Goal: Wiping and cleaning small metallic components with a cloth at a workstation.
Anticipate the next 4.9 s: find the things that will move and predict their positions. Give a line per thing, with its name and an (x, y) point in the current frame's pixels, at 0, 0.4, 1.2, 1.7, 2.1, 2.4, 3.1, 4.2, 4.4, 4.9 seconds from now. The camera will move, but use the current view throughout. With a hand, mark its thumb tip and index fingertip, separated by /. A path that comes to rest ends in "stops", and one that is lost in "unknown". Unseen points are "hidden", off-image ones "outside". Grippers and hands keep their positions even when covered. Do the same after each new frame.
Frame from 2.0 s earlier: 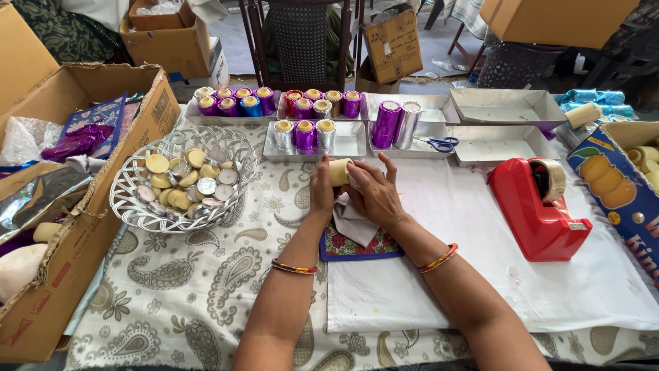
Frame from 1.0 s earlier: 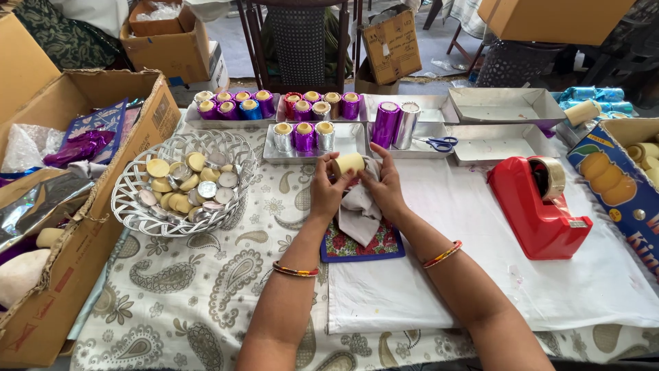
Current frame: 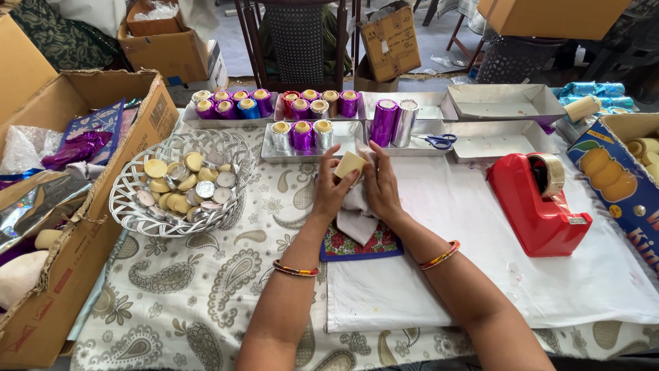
left hand: (356, 172)/(339, 148) (351, 167)/(343, 165) (347, 165)/(344, 171) (336, 162)/(338, 170) (337, 162)/(338, 169) (344, 166)/(337, 174) (334, 161)/(335, 175) (342, 165)/(342, 175) (343, 164)/(344, 168) (343, 166)/(343, 173)
right hand: (367, 163)/(371, 142) (357, 168)/(355, 146) (364, 161)/(354, 158) (349, 183)/(354, 154) (343, 187)/(345, 158) (343, 187)/(348, 156) (340, 191)/(340, 162) (342, 188)/(346, 158) stops

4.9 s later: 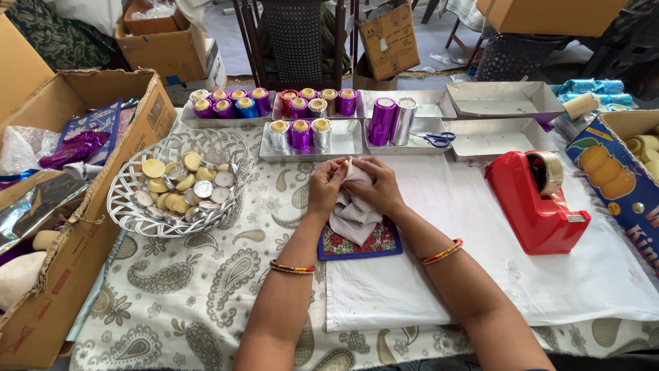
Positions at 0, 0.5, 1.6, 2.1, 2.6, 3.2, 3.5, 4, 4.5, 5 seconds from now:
right hand: (346, 184)/(351, 158) (345, 182)/(350, 157) (345, 185)/(350, 156) (342, 188)/(337, 163) (342, 186)/(349, 156) (342, 188)/(343, 159) (343, 184)/(348, 155) (342, 191)/(344, 159) (341, 187)/(348, 160) (350, 174)/(352, 155)

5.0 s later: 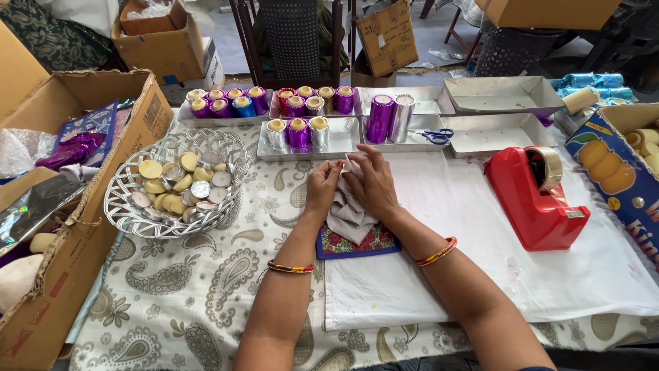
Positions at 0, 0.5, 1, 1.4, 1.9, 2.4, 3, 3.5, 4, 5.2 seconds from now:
light grey cloth: (349, 214) (347, 216) (349, 212) (349, 212) (349, 219) (348, 216) (349, 223) (348, 222) (358, 231) (360, 219)
left hand: (340, 162)/(342, 175) (338, 164)/(343, 171) (337, 163)/(342, 170) (336, 162)/(339, 171) (325, 158)/(331, 162) (331, 160)/(336, 161) outside outside (372, 151)/(361, 142) (347, 169)/(349, 181)
right hand: (348, 174)/(350, 155) (346, 176)/(342, 166) (348, 168)/(344, 157) (352, 168)/(343, 156) (336, 185)/(335, 170) (335, 189)/(338, 159) (342, 191)/(346, 167) (344, 181)/(358, 171) (348, 187)/(357, 167) (356, 177)/(360, 160)

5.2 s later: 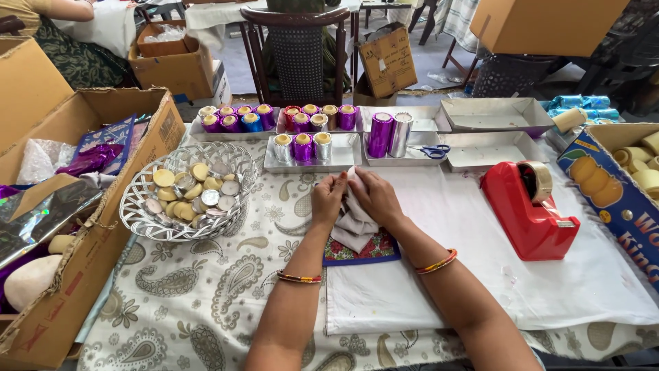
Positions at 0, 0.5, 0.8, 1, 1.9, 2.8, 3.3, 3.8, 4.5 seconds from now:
left hand: (344, 174)/(346, 186) (344, 174)/(345, 182) (346, 176)/(344, 187) (343, 176)/(342, 187) (333, 171)/(339, 182) (336, 173)/(340, 179) (340, 179)/(339, 184) (340, 175)/(339, 183) (363, 192)/(347, 170)
right hand: (352, 181)/(356, 166) (352, 181)/(358, 164) (352, 183)/(354, 165) (349, 187)/(349, 169) (339, 196)/(344, 165) (344, 193)/(350, 166) (340, 202)/(345, 171) (340, 201)/(345, 171) (365, 174)/(356, 176)

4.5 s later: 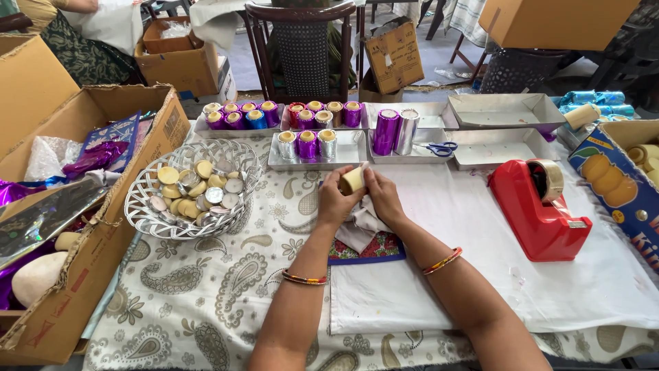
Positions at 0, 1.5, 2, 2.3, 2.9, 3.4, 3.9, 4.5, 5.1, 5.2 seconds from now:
cream plastic cylinder: (352, 181) (324, 167) (326, 171) (328, 173) (338, 173) stops
light grey cloth: (360, 223) (358, 222) (346, 173) (346, 190) (351, 197) (349, 200) (346, 207) (344, 209) (345, 203) (344, 203)
left hand: (366, 189)/(350, 167) (334, 169)/(308, 155) (354, 184)/(339, 160) (332, 168)/(332, 163) (340, 169)/(333, 163) (331, 167)/(333, 176) (331, 171)/(334, 176) (330, 167)/(333, 173) (313, 165)/(329, 172) (323, 165)/(330, 171)
right hand: (368, 170)/(359, 172) (359, 202)/(356, 194) (344, 183)/(348, 171) (346, 182)/(348, 174) (352, 179)/(350, 179) (346, 184)/(346, 183) (350, 180)/(348, 183) (349, 180)/(349, 181) (339, 189)/(345, 178) (343, 184)/(346, 173)

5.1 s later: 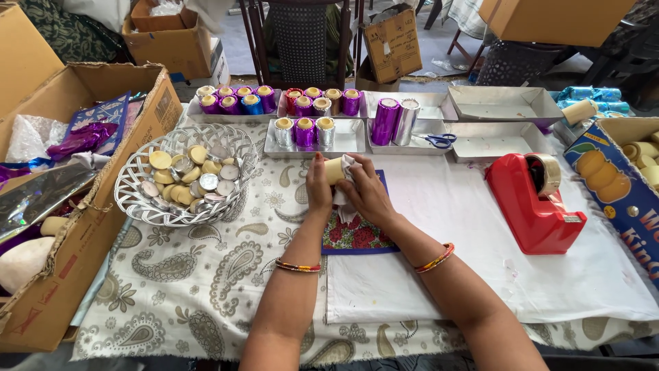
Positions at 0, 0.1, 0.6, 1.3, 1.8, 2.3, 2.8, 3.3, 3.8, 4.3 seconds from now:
light grey cloth: (346, 196) (345, 196) (345, 192) (345, 187) (344, 178) (346, 180) (343, 181) (342, 189) (341, 174) (354, 196)
right hand: (340, 181)/(347, 170) (345, 176)/(348, 164) (339, 186)/(345, 175) (338, 191)/(341, 177) (349, 187)/(341, 180) (346, 189)/(340, 176) (346, 190)/(336, 177) (345, 188)/(337, 170) (341, 190)/(337, 171) (354, 186)/(341, 175)

